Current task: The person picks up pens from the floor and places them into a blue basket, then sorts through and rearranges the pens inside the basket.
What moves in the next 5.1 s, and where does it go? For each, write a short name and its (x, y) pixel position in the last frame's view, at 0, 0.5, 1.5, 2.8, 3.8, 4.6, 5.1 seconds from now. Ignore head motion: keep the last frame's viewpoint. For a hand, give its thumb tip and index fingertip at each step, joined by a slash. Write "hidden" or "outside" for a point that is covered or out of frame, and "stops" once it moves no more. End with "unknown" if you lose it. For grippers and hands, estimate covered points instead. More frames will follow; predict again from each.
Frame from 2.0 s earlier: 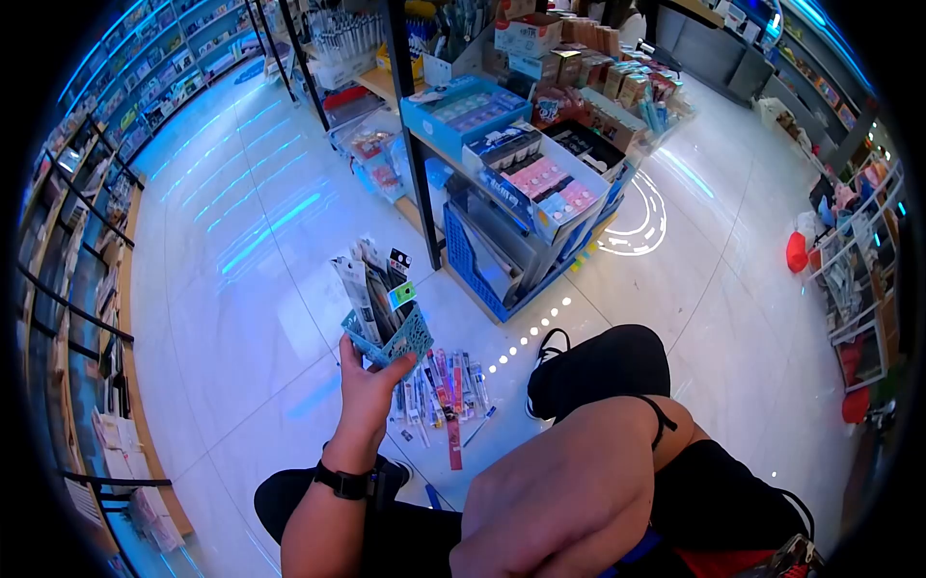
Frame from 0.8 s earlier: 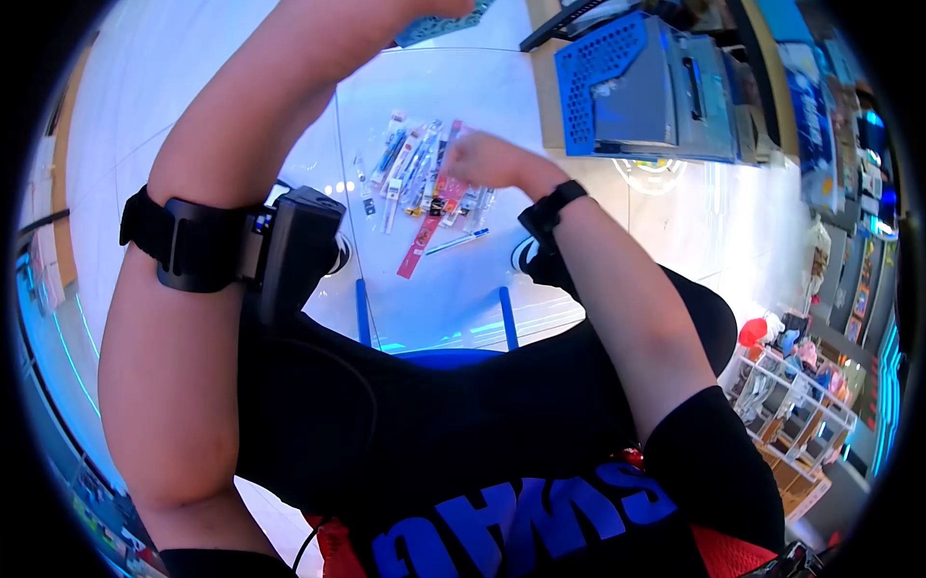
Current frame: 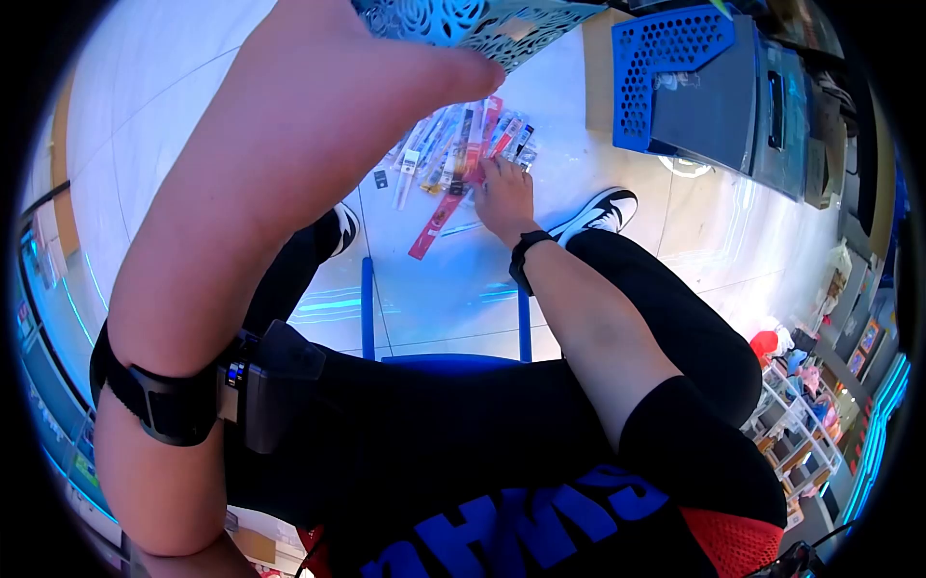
light blue lattice pen basket: (470, 26) (492, 46) outside (560, 258) (569, 272) (575, 279) (572, 270)
red-topped pen refill pack: hidden hidden hidden (754, 365) (765, 390) (795, 382) (740, 382)
left hand: (573, 70)/outside (551, 122)/outside (520, 69)/outside (564, 335)/(531, 187) (568, 340)/(559, 199) (578, 352)/(558, 201) (572, 331)/(568, 198)
right hand: (477, 185)/(483, 156) (472, 193)/(479, 171) (540, 141)/(548, 139) (819, 338)/(820, 308) (823, 379)/(846, 318) (812, 375)/(842, 345) (775, 389)/(790, 360)

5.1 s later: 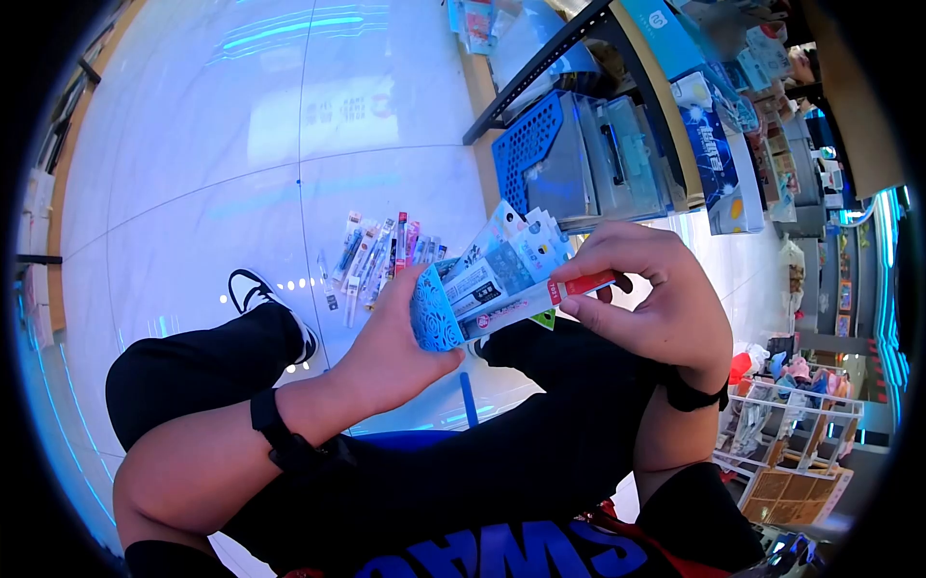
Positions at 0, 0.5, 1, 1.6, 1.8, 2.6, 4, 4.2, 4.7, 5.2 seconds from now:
light blue lattice pen basket: (446, 308) (444, 305) (435, 287) (434, 280) (434, 280) (435, 284) (299, 171) (318, 177) stops
red-topped pen refill pack: (528, 303) (494, 315) (493, 276) (493, 258) (489, 256) (494, 264) (311, 125) (326, 131) stops
left hand: (457, 348)/(434, 265) (454, 346)/(427, 261) (456, 330)/(422, 238) (459, 324)/(416, 244) (459, 323)/(414, 244) (451, 329)/(412, 240) (321, 190)/(276, 154) (339, 194)/(299, 158) stops
right hand: (566, 301)/(562, 277) (542, 331)/(537, 314) (559, 300)/(540, 276) (564, 292)/(553, 277) (565, 282)/(556, 267) (560, 273)/(554, 248) (409, 287)/(392, 259) (408, 286)/(397, 268) (415, 290)/(402, 273) (405, 278)/(400, 275)

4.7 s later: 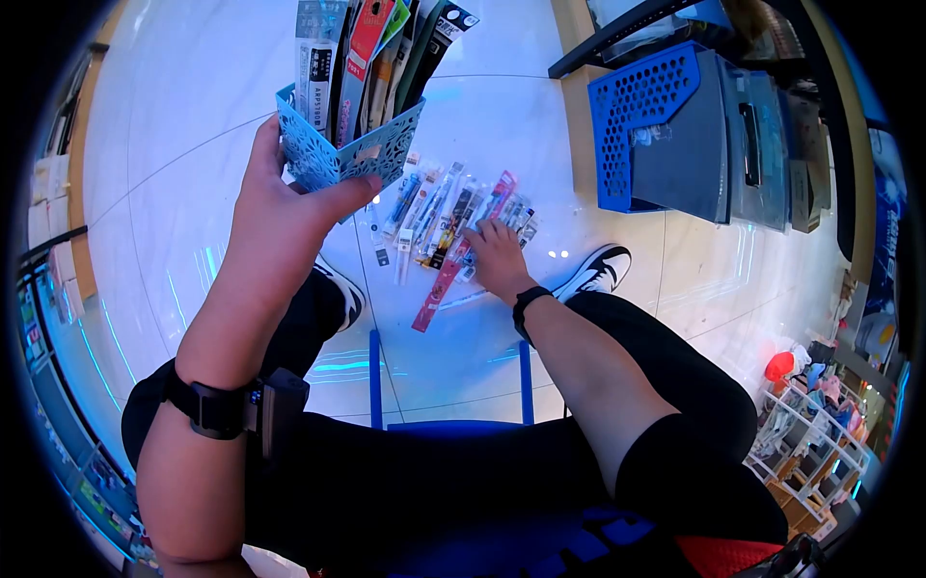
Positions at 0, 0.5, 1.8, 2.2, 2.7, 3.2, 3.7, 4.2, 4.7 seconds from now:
light blue lattice pen basket: (344, 144) (351, 140) (401, 169) (555, 280) (528, 276) (535, 296) (531, 303) (532, 324) (533, 334)
red-topped pen refill pack: (357, 69) (366, 62) (447, 26) (641, 174) (606, 189) (626, 224) (635, 266) hidden hidden
slim red pen refill pack: hidden hidden (838, 304) hidden hidden hidden hidden (716, 547) (627, 541)
pink cartoon refill pack: (493, 204) hidden (708, 311) (822, 424) (834, 362) (836, 370) hidden (803, 456) (689, 468)
left hand: (382, 174)/(317, 109) (384, 173)/(323, 104) (442, 244)/(344, 73) (591, 355)/(513, 154) (553, 347)/(492, 180) (555, 363)/(513, 206) (546, 383)/(522, 224) (515, 401)/(530, 255) (517, 410)/(533, 261)

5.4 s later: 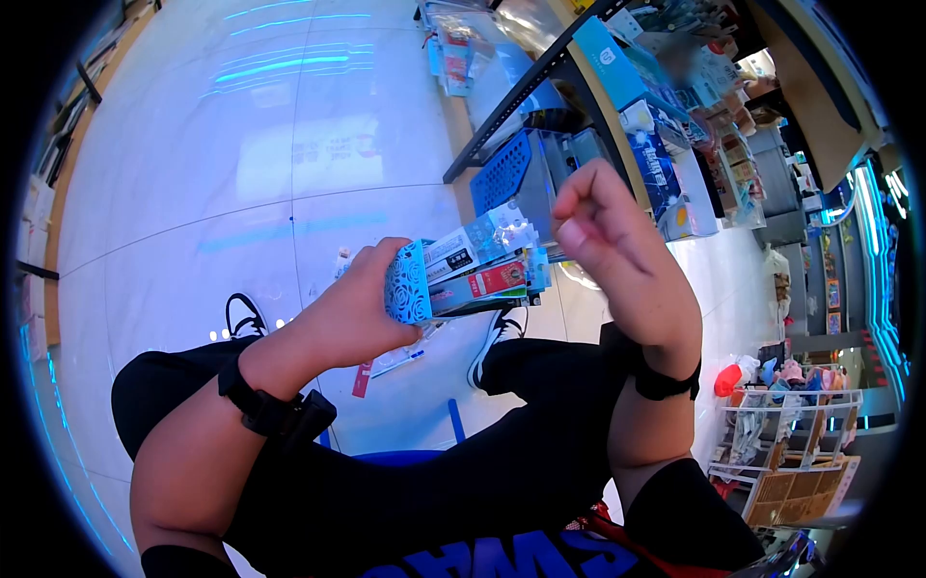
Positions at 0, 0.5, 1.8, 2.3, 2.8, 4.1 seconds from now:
slim red pen refill pack: (477, 285) (476, 283) (466, 269) (457, 269) hidden hidden
pink cartoon refill pack: (572, 236) (593, 243) (591, 203) (488, 235) (452, 288) (473, 277)
left hand: (419, 328)/(410, 246) (417, 330)/(407, 244) (408, 314)/(395, 239) (404, 312)/(389, 235) (409, 322)/(394, 242) (418, 321)/(406, 246)
right hand: (577, 213)/(574, 217) (647, 158)/(598, 193) (592, 195)/(568, 177) (512, 247)/(510, 217) (493, 281)/(481, 269) (483, 269)/(469, 238)

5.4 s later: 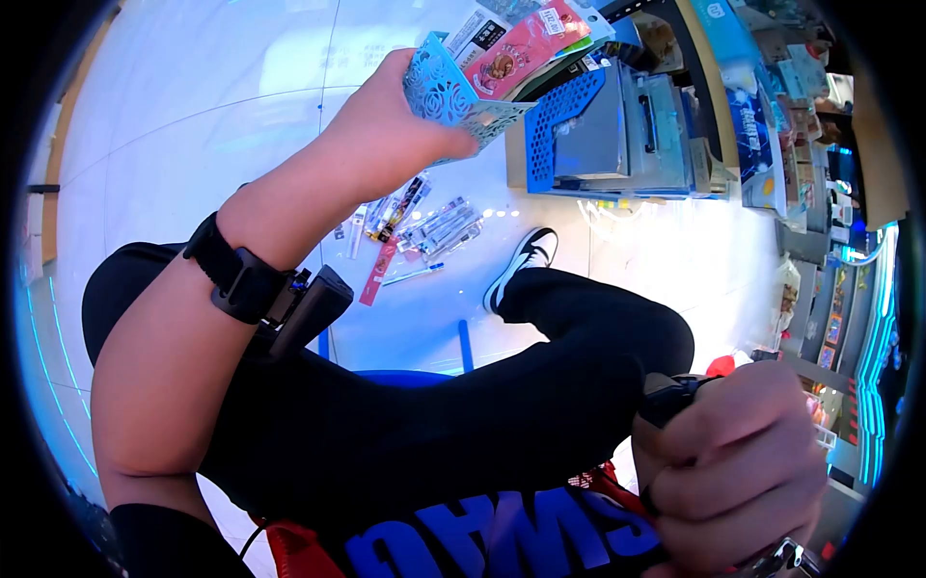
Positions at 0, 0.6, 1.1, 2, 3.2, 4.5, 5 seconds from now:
light blue lattice pen basket: (456, 98) (450, 90) (412, 27) (340, 78) hidden hidden hidden
pink cartoon refill pack: (518, 52) (515, 40) outside hidden hidden hidden hidden
black and yellow refill pack: (398, 211) (398, 211) (398, 211) (398, 211) (398, 211) (419, 197) (420, 198)
left hand: (472, 149)/(428, 61) (469, 138)/(428, 59) (413, 85)/(389, 7) (356, 57)/(346, 39) unknown
right hand: outside/(702, 544) (551, 568)/outside (533, 436)/(499, 446) (410, 209)/(392, 197) (392, 180)/(392, 176) (400, 210)/(415, 225) (402, 216)/(416, 227)

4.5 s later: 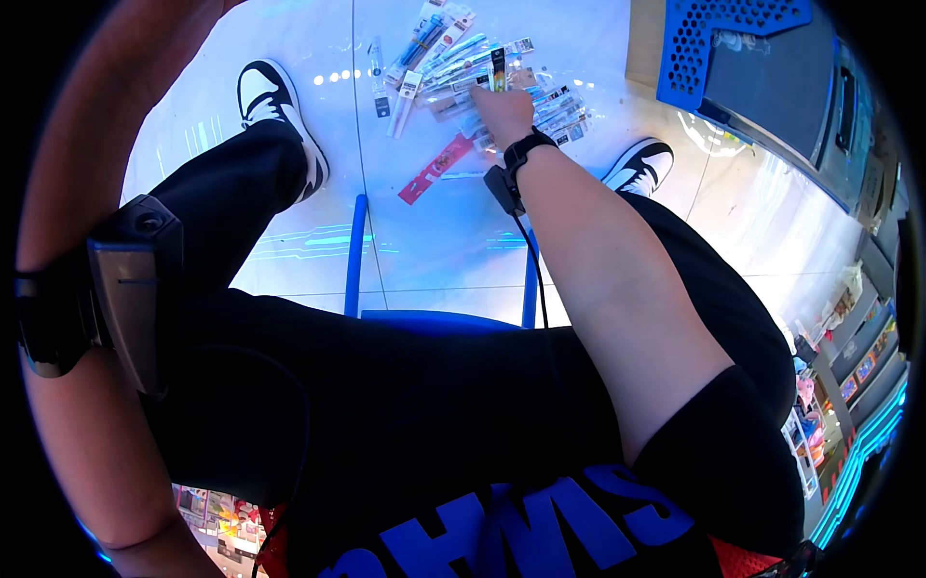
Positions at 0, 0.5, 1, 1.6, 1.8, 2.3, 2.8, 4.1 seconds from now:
light blue lattice pen basket: hidden hidden hidden outside outside (631, 72) (681, 133) (664, 151)
pink cartoon refill pack: hidden hidden hidden hidden outside (731, 134) (769, 174) (764, 158)
black and yellow refill pack: (499, 75) (502, 75) (541, 41) hidden hidden hidden hidden hidden
right hand: (472, 84)/(491, 104) (474, 91)/(492, 106) (501, 46)/(500, 66) unknown

